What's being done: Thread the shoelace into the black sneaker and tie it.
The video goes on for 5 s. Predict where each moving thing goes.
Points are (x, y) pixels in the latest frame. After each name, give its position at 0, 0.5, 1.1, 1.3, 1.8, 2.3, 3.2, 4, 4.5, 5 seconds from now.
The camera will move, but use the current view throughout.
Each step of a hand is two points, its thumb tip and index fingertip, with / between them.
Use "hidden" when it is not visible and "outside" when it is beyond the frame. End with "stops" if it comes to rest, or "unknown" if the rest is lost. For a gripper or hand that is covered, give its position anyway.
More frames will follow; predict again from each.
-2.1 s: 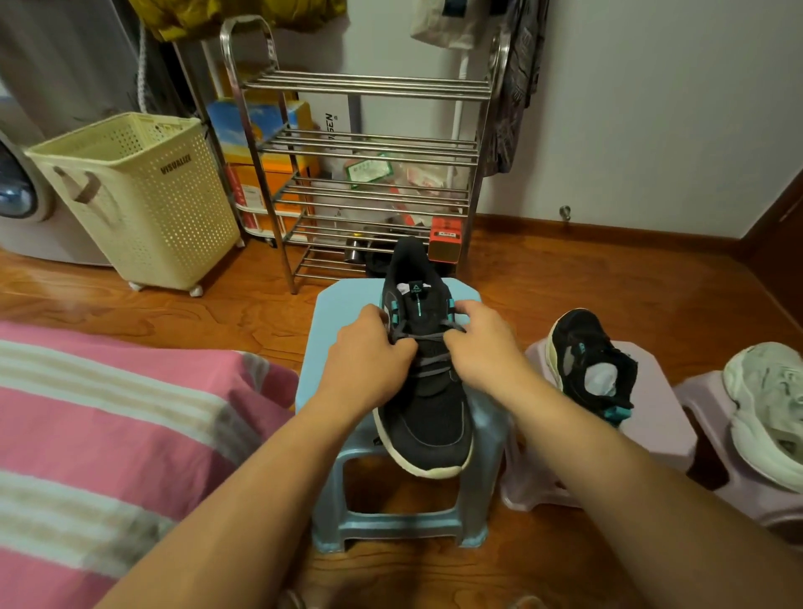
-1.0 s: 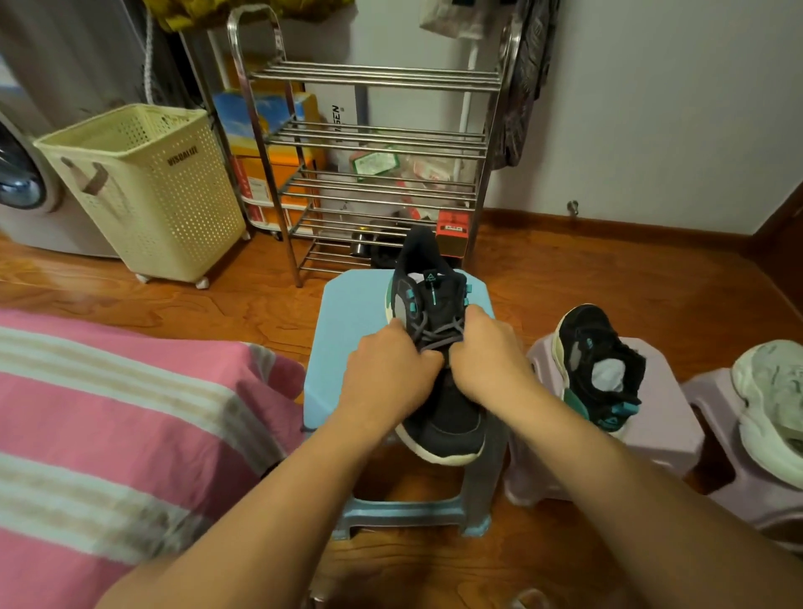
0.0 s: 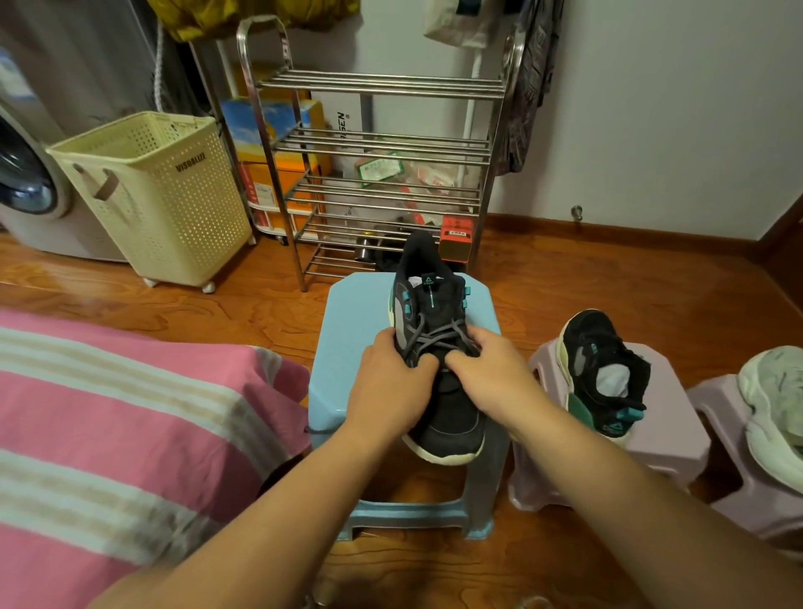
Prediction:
black sneaker with teal eyelets: (438, 352) (435, 353) (439, 361) (436, 361) (435, 354) (438, 361) (431, 364) (430, 364) (430, 363) (423, 364)
dark gray shoelace: (438, 342) (435, 343) (433, 343) (431, 343) (455, 350) (455, 346) (429, 359) (425, 359) (425, 360) (421, 352)
left hand: (429, 352)/(413, 331) (379, 327)/(376, 346) (412, 303)/(431, 322) (409, 309)/(424, 325) (463, 368)/(465, 350) (428, 373)/(441, 368) (380, 339)/(406, 343) (400, 328)/(409, 334) (398, 330)/(409, 329) (407, 309)/(398, 305)
right hand: (449, 349)/(439, 329) (490, 318)/(483, 339) (440, 317)/(424, 315) (438, 325)/(421, 314) (471, 363)/(457, 342) (662, 224)/(643, 229) (438, 296)/(423, 296) (416, 315)/(411, 305) (415, 317)/(409, 306) (421, 305)/(412, 280)

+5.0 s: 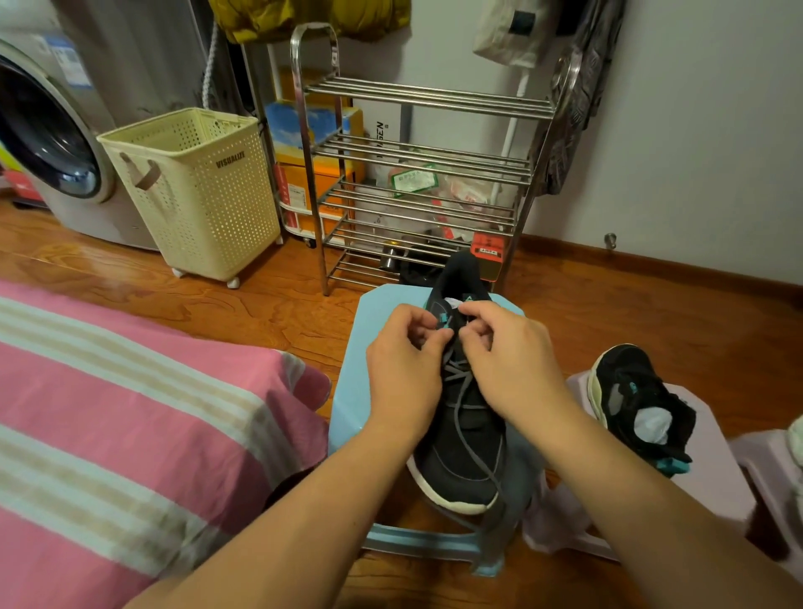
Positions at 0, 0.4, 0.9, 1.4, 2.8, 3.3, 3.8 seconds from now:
black sneaker with teal eyelets: (459, 389) (456, 389) (457, 386) (459, 387) (450, 394) stops
dark gray shoelace: (458, 377) (457, 376) (461, 368) (461, 366) (473, 343) (481, 388) (472, 390)
left hand: (446, 329)/(439, 325) (442, 330)/(439, 309) (445, 329)/(454, 300) (438, 327)/(454, 300) (444, 333)/(458, 315) (471, 333)/(498, 311) (477, 329)/(494, 303)
right hand: (462, 327)/(455, 300) (443, 315)/(444, 318) (470, 304)/(466, 308) (501, 301)/(501, 267) (704, 336)/(709, 328) (502, 351)/(490, 370) (496, 357)/(488, 379)

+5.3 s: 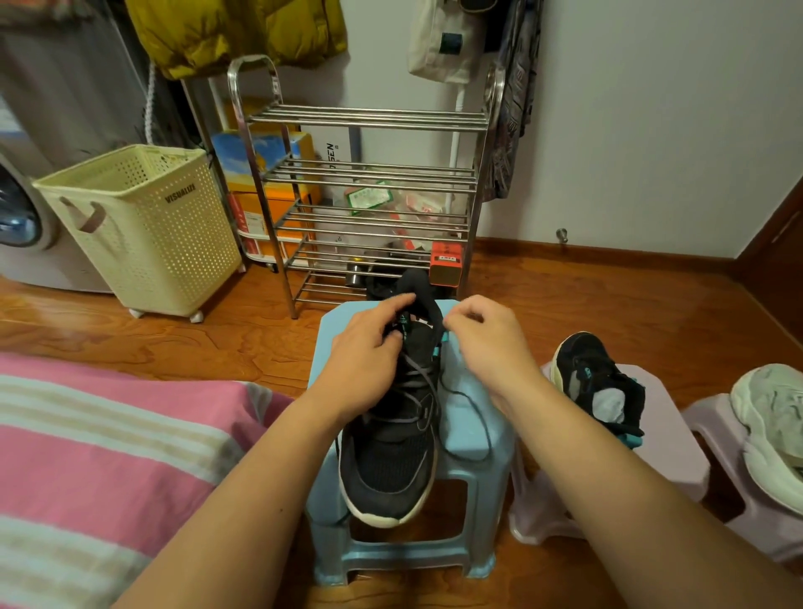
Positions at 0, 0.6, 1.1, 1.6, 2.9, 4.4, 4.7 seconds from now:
black sneaker with teal eyelets: (400, 402) (398, 401) (378, 380) (416, 386) (383, 369) (400, 387) (394, 386)
dark gray shoelace: (422, 382) (395, 362) (385, 351) (413, 364) (443, 365) (420, 358) (411, 371)
left hand: (400, 327)/(415, 289) (326, 231)/(346, 232) (242, 254)/(251, 257) (383, 416)/(364, 397) (454, 381)/(456, 322) (393, 338)/(406, 319) (400, 338)/(405, 323)
right hand: (448, 317)/(443, 321) (474, 342)/(428, 317) (460, 349)/(427, 311) (451, 323)/(444, 303) (530, 318)/(507, 315) (442, 340)/(436, 351) (417, 349)/(416, 353)

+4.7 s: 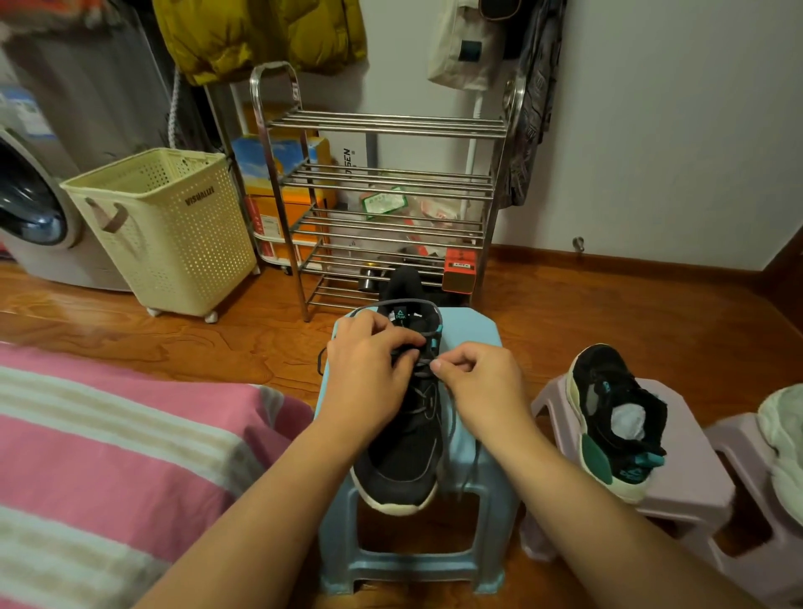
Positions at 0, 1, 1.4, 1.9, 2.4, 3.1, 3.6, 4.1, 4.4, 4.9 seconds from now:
black sneaker with teal eyelets: (408, 396) (410, 393) (415, 395) (413, 401) (401, 390) (405, 393) (403, 393) (396, 390) (391, 390) (397, 394)
dark gray shoelace: (425, 380) (425, 373) (427, 363) (440, 345) (403, 362) (414, 367) (399, 355) (398, 352) (394, 362) (402, 350)
left hand: (415, 347)/(420, 331) (406, 345)/(416, 321) (426, 332)/(426, 319) (428, 323)/(433, 326) (280, 256)/(285, 253) (401, 312)/(408, 301) (222, 288)/(230, 289) (215, 298)/(221, 301) (348, 338)/(354, 322) (408, 370)/(375, 324)
right hand: (432, 358)/(431, 362) (437, 340)/(440, 331) (437, 339)/(433, 338) (445, 337)/(439, 314) (494, 345)/(445, 306) (447, 333)/(425, 319) (484, 336)/(433, 318) (467, 337)/(432, 320) (451, 334)/(452, 319) (430, 307)/(429, 307)

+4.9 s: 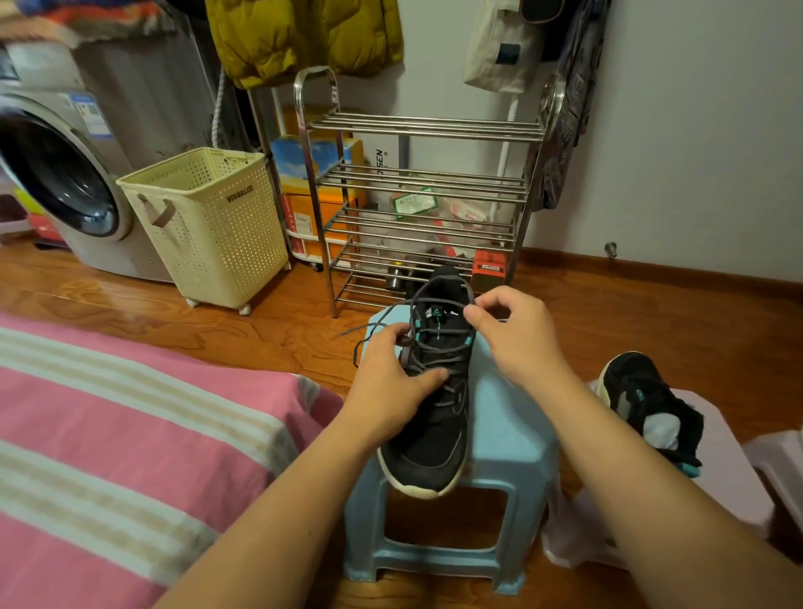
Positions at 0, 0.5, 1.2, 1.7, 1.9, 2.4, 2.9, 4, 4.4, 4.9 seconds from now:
black sneaker with teal eyelets: (433, 389) (432, 382) (426, 387) (444, 397) stops
dark gray shoelace: (439, 348) (428, 325) (429, 360) (433, 373) (437, 372) (441, 375) (438, 377) (448, 373) (431, 353) (429, 338)
left hand: (445, 367)/(414, 321) (454, 387)/(467, 392) (407, 333)/(421, 311) (423, 350)/(424, 306) (423, 345)/(429, 306) (421, 346)/(432, 311) (420, 345)/(429, 309) (421, 335)/(430, 330) (417, 338)/(433, 331) (415, 333)/(427, 326)
right hand: (468, 307)/(468, 307) (457, 307)/(437, 343) (431, 330)/(431, 336) (431, 334)/(425, 328) (449, 336)/(453, 342) (440, 331)/(447, 333) (442, 330)/(447, 322) (439, 335)/(436, 332) (434, 335)/(435, 330) (430, 327)/(435, 324)

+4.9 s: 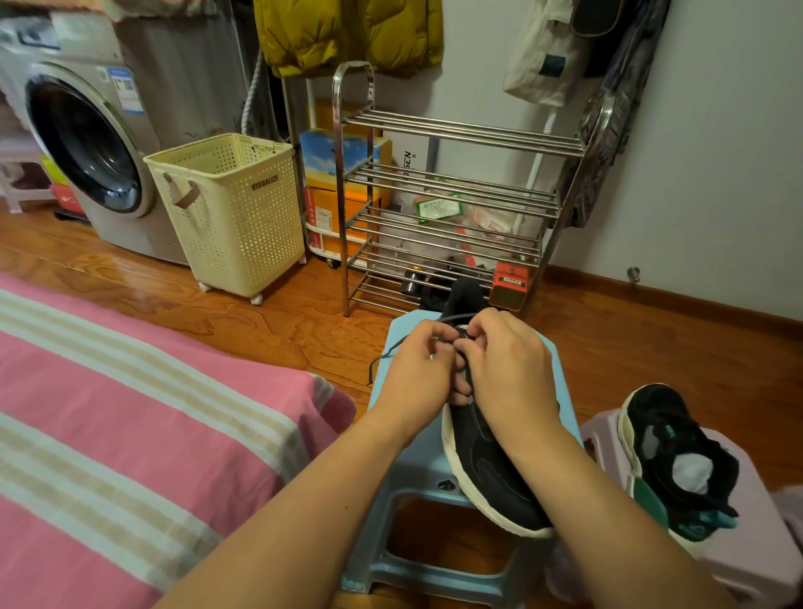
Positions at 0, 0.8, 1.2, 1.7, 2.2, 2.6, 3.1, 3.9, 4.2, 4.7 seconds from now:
black sneaker with teal eyelets: (477, 412) (497, 410) (499, 411) (496, 411) (495, 412) (453, 403) (468, 410) stops
dark gray shoelace: (462, 352) (501, 373) (502, 375) (489, 367) (491, 369) (464, 368) (475, 372) (472, 370) (474, 357) (474, 372)
left hand: (447, 344)/(460, 338) (450, 323)/(447, 341) (462, 317)/(457, 333) (278, 313)/(272, 322) (393, 296)/(411, 310) (449, 312)/(458, 306) (425, 297)/(454, 305) (459, 370)/(444, 339) (471, 368)/(447, 351) (442, 357)/(449, 369)
right hand: (464, 340)/(470, 337) (539, 357)/(503, 312) (526, 352)/(497, 314) (534, 363)/(503, 321) (543, 359)/(504, 325) (492, 325)/(492, 331) (570, 292)/(552, 299) (488, 371)/(492, 353) (478, 374)/(482, 380) (502, 374)/(490, 374)

